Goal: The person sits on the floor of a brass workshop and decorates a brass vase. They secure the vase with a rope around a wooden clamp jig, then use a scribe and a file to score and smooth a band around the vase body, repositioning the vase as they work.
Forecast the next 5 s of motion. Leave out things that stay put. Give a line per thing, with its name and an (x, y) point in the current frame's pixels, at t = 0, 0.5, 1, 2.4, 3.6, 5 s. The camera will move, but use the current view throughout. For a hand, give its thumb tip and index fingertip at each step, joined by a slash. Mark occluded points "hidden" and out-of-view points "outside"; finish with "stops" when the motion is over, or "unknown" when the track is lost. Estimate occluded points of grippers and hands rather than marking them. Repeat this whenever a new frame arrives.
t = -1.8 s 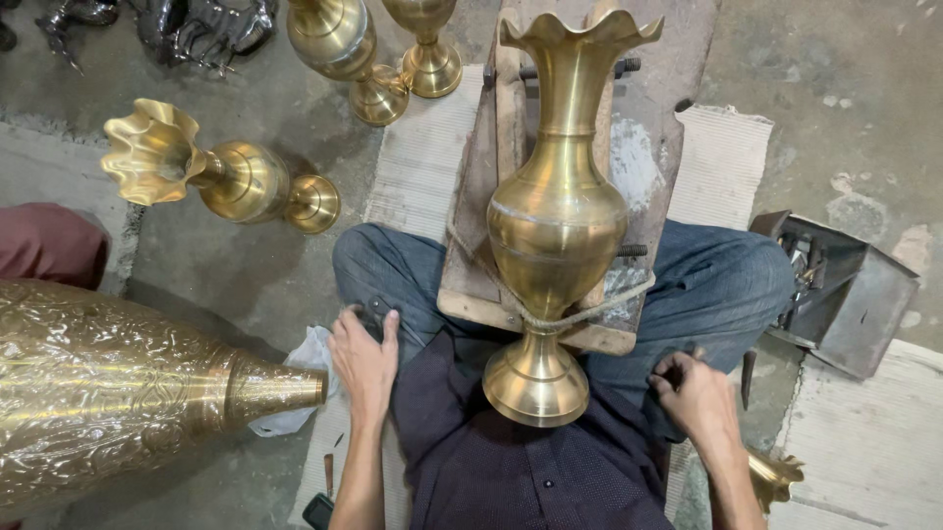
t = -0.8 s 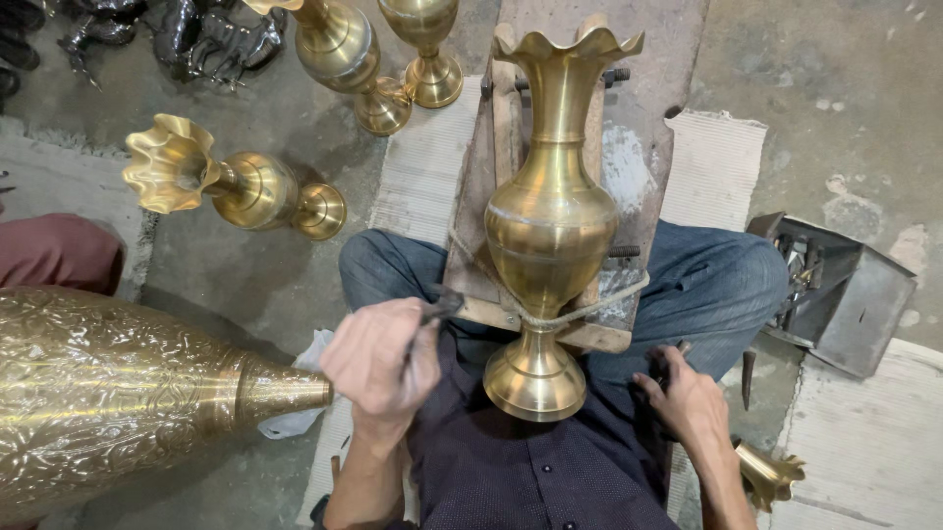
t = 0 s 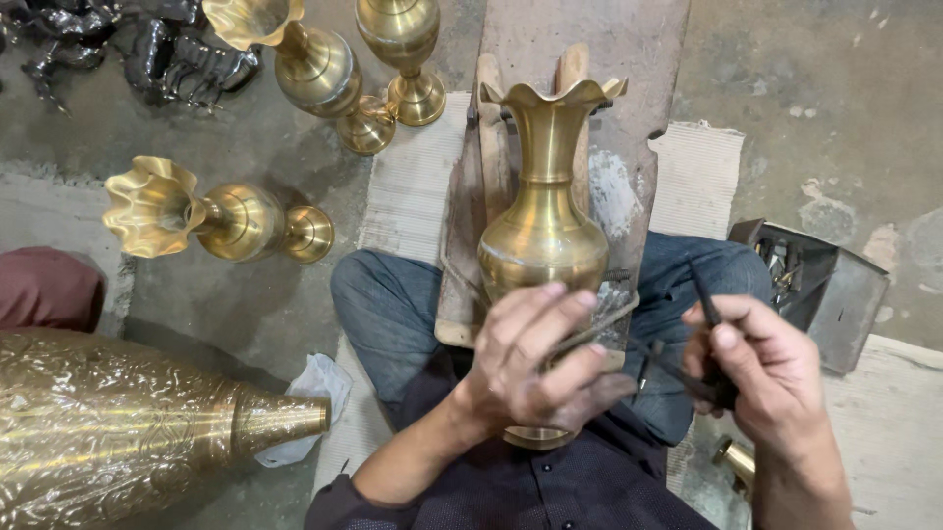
plain brass vase with fluted rim: (542, 253) (572, 282) (583, 293) (634, 286) (662, 308) (656, 305)
black metal dividers: (707, 361) (702, 233) (686, 226) (585, 188) (572, 209) (596, 205)
left hand: (630, 369)/(601, 343) (597, 298)/(599, 263) (596, 293)/(601, 251) (622, 294)/(598, 259) (626, 295)/(603, 261) (621, 304)/(600, 269)
right hand: (718, 336)/(691, 320) (682, 287)/(692, 198) (684, 289)/(663, 198) (640, 209)/(559, 227) (606, 172)/(550, 248) (661, 229)/(583, 229)

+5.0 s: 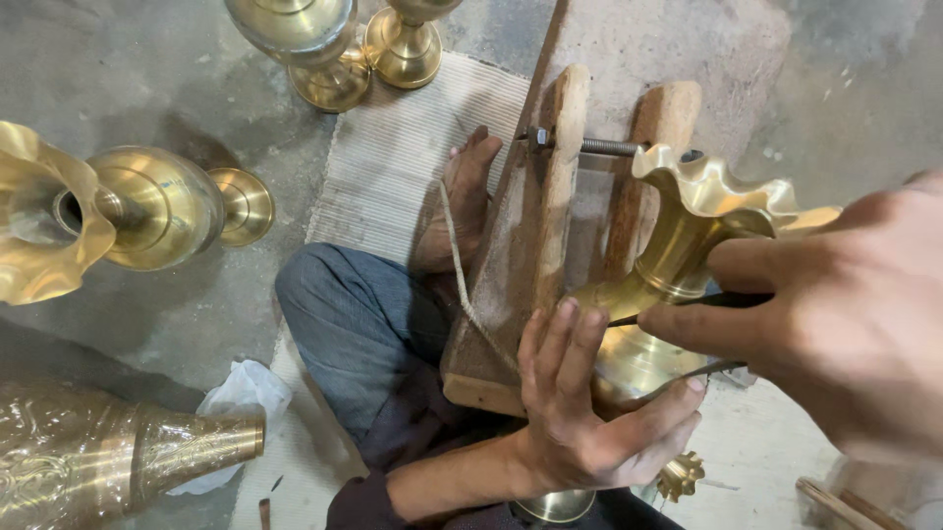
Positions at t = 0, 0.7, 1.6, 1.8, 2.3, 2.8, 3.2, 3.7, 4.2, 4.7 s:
plain brass vase with fluted rim: (645, 346) (633, 344) (653, 366) (673, 369) (677, 366) (663, 357) (659, 346) (657, 344) (653, 347) (649, 347)
black metal dividers: (707, 317) (765, 340) (734, 379) (719, 371) (765, 320) (707, 281) (680, 277) (676, 287) stops
left hand: (689, 408)/(693, 385) (666, 389)/(693, 374) (633, 359)/(652, 327) (702, 397)/(741, 356) (684, 368)/(710, 334) (687, 363)/(710, 331) (674, 360)/(697, 330) (672, 360)/(696, 329) (669, 365)/(695, 332) (665, 367)/(690, 335)
right hand: (763, 350)/(654, 314) (756, 402)/(694, 302) (758, 426)/(709, 376) (720, 457)/(775, 387) (818, 370)/(864, 277) (681, 317)/(685, 300) (662, 317)/(664, 302) (653, 319)/(658, 301) stops

